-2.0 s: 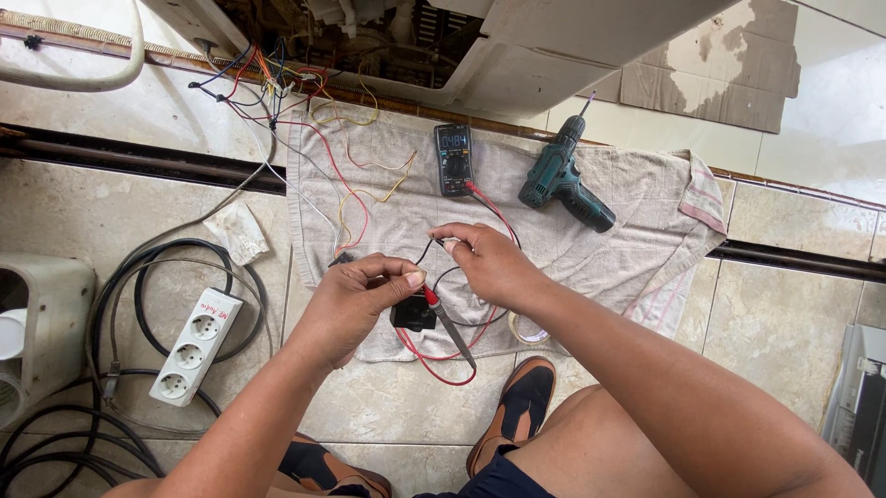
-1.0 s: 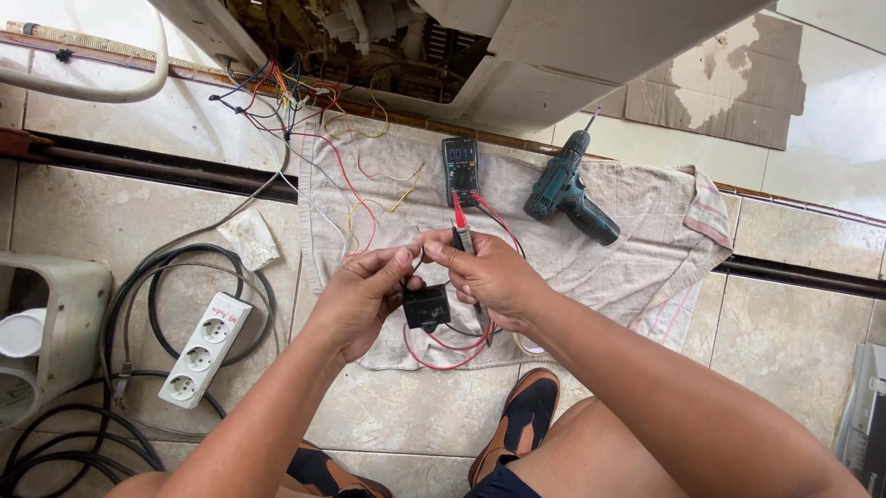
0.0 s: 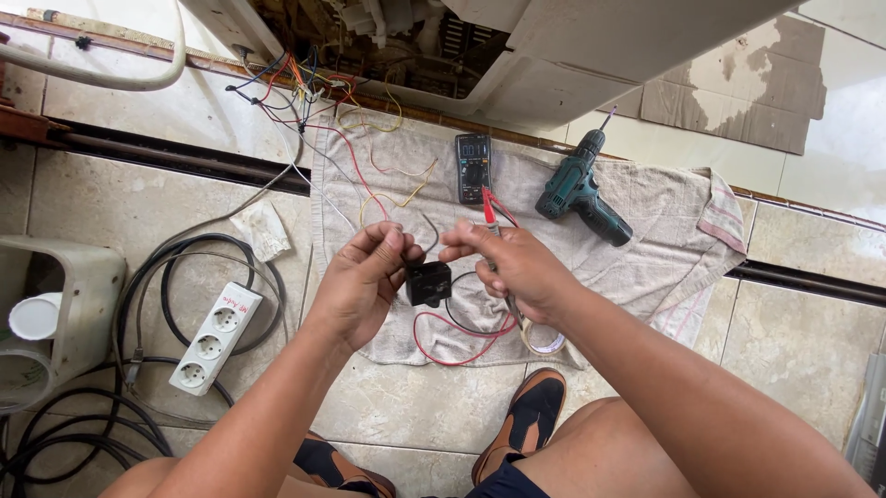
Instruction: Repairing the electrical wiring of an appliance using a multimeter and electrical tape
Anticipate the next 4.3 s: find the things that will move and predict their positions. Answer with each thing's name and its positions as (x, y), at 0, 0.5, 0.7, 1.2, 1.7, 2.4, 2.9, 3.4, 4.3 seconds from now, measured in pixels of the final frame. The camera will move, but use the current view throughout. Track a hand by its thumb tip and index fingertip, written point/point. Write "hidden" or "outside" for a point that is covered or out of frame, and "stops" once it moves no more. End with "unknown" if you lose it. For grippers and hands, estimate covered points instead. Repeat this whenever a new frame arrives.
black box capacitor with two leads: (428, 282) (406, 258) (411, 256) (425, 259) (408, 263) (296, 309) (323, 319) (340, 325) (339, 326)
red multimeter probe: (493, 228) (464, 254) (467, 239) (467, 244) (487, 241) (347, 337) (364, 309) (366, 313) (356, 320)
black multimeter probe: (494, 266) (457, 262) (460, 252) (460, 258) (479, 247) (348, 343) (364, 317) (363, 320) (357, 327)
left hand: (399, 234)/(401, 230) (364, 203)/(368, 204) (377, 211)/(389, 204) (364, 212)/(408, 204) (325, 208)/(400, 196) (278, 269)/(299, 275) (290, 287)/(315, 291) (293, 301)/(334, 299) (290, 296)/(332, 296)
right hand: (457, 226)/(442, 236) (428, 272)/(431, 267) (412, 283)/(437, 230) (406, 279)/(436, 237) (447, 229)/(438, 246) (350, 352)/(354, 331) (340, 320)/(341, 313) (344, 313)/(350, 310) (336, 316)/(343, 311)

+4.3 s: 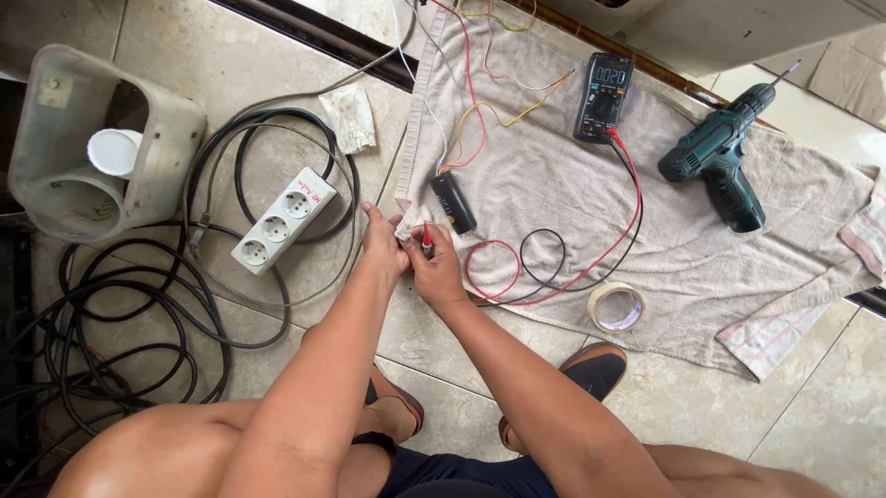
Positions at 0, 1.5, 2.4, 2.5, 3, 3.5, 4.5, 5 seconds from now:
black box capacitor with two leads: (404, 246) (429, 220) (415, 231) (414, 253) (411, 248) (407, 240) (403, 226) (405, 222)
red multimeter probe: (428, 243) (523, 112) (477, 140) (483, 123) (501, 96) (483, 120) (481, 130) (493, 132)
black multimeter probe: (426, 252) (527, 129) (486, 152) (491, 135) (488, 196) (483, 134) (485, 209) (492, 214)
left hand: (362, 202)/(403, 214) (455, 160)/(458, 161) (436, 173)/(426, 158) (455, 213)/(433, 162) (445, 198)/(433, 196) (428, 172)/(430, 173) (407, 150)/(409, 144) (390, 136)/(398, 125)
right hand: (409, 234)/(416, 231) (501, 159)/(457, 113) (438, 176)/(437, 174) (444, 152)/(444, 152) (460, 90)/(459, 97) (425, 156)/(432, 145) (430, 142)/(426, 132) (441, 125)/(439, 128)

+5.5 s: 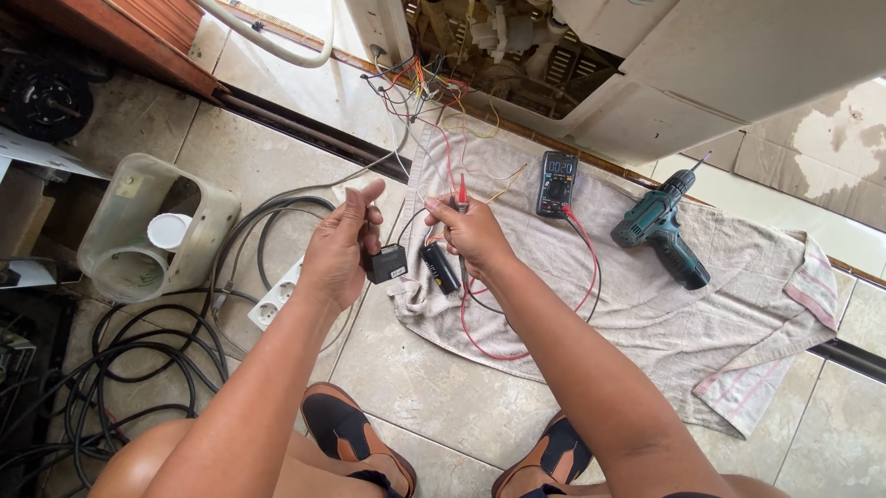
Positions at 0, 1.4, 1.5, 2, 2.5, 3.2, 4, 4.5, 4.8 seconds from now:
black box capacitor with two leads: (386, 263) (382, 271) (377, 272) (375, 268) (377, 271) (379, 280) stops
red multimeter probe: (462, 203) (426, 217) (433, 212) (429, 220) stops
black multimeter probe: (462, 266) (404, 228) (405, 230) (397, 227) (401, 231) (406, 241) stops
left hand: (354, 188)/(378, 184) (380, 204)/(381, 202) (376, 204)/(378, 203) (367, 199)/(369, 202) (372, 200)/(372, 203) (377, 206)/(376, 210) (371, 204)/(368, 212) stops
right hand: (426, 199)/(429, 204) (388, 224)/(416, 228) (419, 206)/(411, 214) (406, 220)/(396, 195) (408, 210)/(402, 196) (422, 210)/(413, 201) stops

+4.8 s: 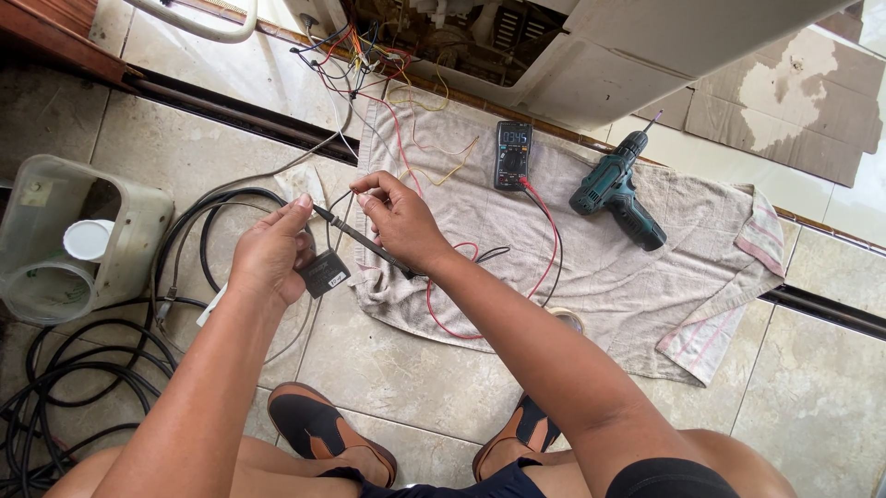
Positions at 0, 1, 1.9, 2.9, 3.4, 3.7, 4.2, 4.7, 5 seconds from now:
black box capacitor with two leads: (324, 274) (325, 274) (325, 274) (325, 271) (329, 298) (344, 267) (336, 228) hidden hidden
red multimeter probe: (378, 203) (379, 202) (377, 202) (377, 201) (409, 268) (470, 239) stops
black multimeter probe: (354, 234) (355, 234) (355, 235) (357, 232) (395, 262) (465, 233) (464, 223) stops
left hand: (310, 192)/(307, 203) (311, 193)/(310, 203) (312, 194)/(312, 204) (312, 192)/(310, 202) (321, 235)/(322, 242) (332, 208)/(331, 215) (296, 186)/(297, 193) (289, 218)/(281, 225) (308, 231)/(297, 224)
right hand: (363, 199)/(354, 190) (363, 199)/(354, 190) (365, 199)/(356, 190) (373, 197)/(358, 182) (401, 281)/(408, 281) (458, 255)/(469, 255) (470, 209)/(475, 208) (474, 158)/(472, 153) (464, 145)/(467, 141)

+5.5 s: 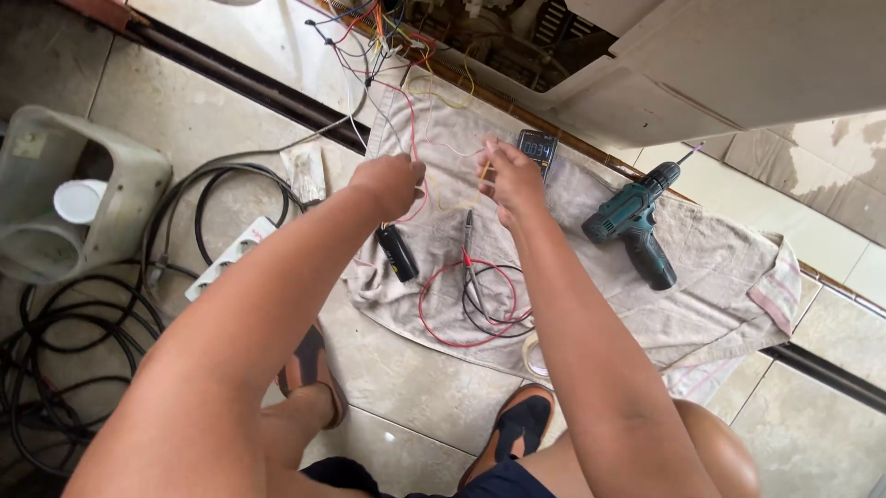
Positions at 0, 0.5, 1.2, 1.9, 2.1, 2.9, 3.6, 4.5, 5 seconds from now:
yellow capacitor wire: (464, 198) (443, 217) (416, 184) (393, 168) (393, 184) (417, 205) (408, 207) (377, 147) (377, 147)
left hand: (419, 192)/(412, 183) (440, 172)/(464, 153) (466, 137)/(469, 124) (369, 187)/(368, 179) (380, 241)/(387, 224) (408, 228)/(409, 225) (411, 229)/(410, 226) (396, 225)/(393, 208) (376, 84)/(364, 74)
right hand: (490, 144)/(486, 143) (472, 191)/(481, 185) (468, 175)/(473, 171) (522, 165)/(521, 161) (432, 231)/(435, 221) (410, 259)/(416, 249) (405, 269)/(412, 265) (507, 194)/(506, 193) (431, 201)/(435, 197)

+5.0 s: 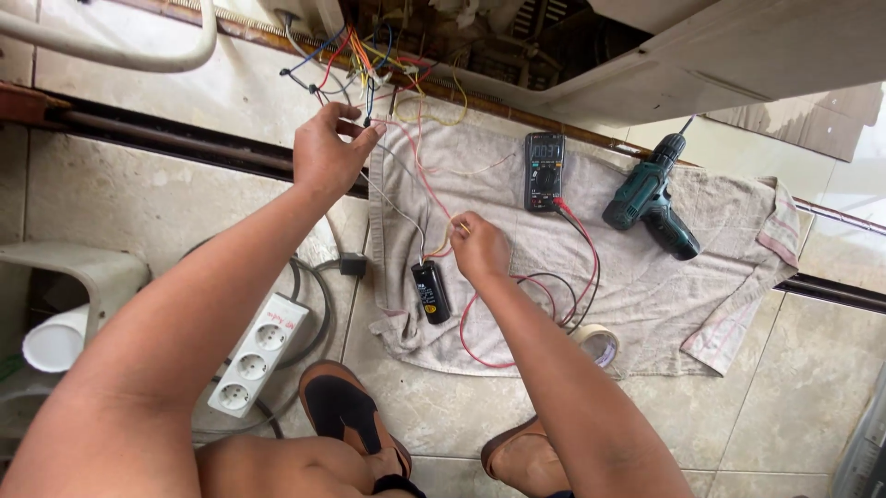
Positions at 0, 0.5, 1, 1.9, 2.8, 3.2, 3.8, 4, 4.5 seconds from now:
red capacitor wire: (422, 177) (426, 187) (438, 176) (442, 133) (468, 153) (466, 153) (466, 156) (470, 156) (472, 166)
left hand: (376, 129)/(357, 119) (373, 142)/(376, 144) (367, 144)/(368, 132) (387, 135)/(389, 124) (407, 135)/(404, 141) (409, 136)/(404, 144) (404, 146)/(398, 150) (404, 156)/(396, 156) (401, 156)/(398, 160)
right hand: (451, 234)/(453, 228) (466, 265)/(466, 260) (444, 261)/(452, 255) (386, 139)/(380, 148) (407, 153)/(404, 167) (405, 160)/(403, 174) stops

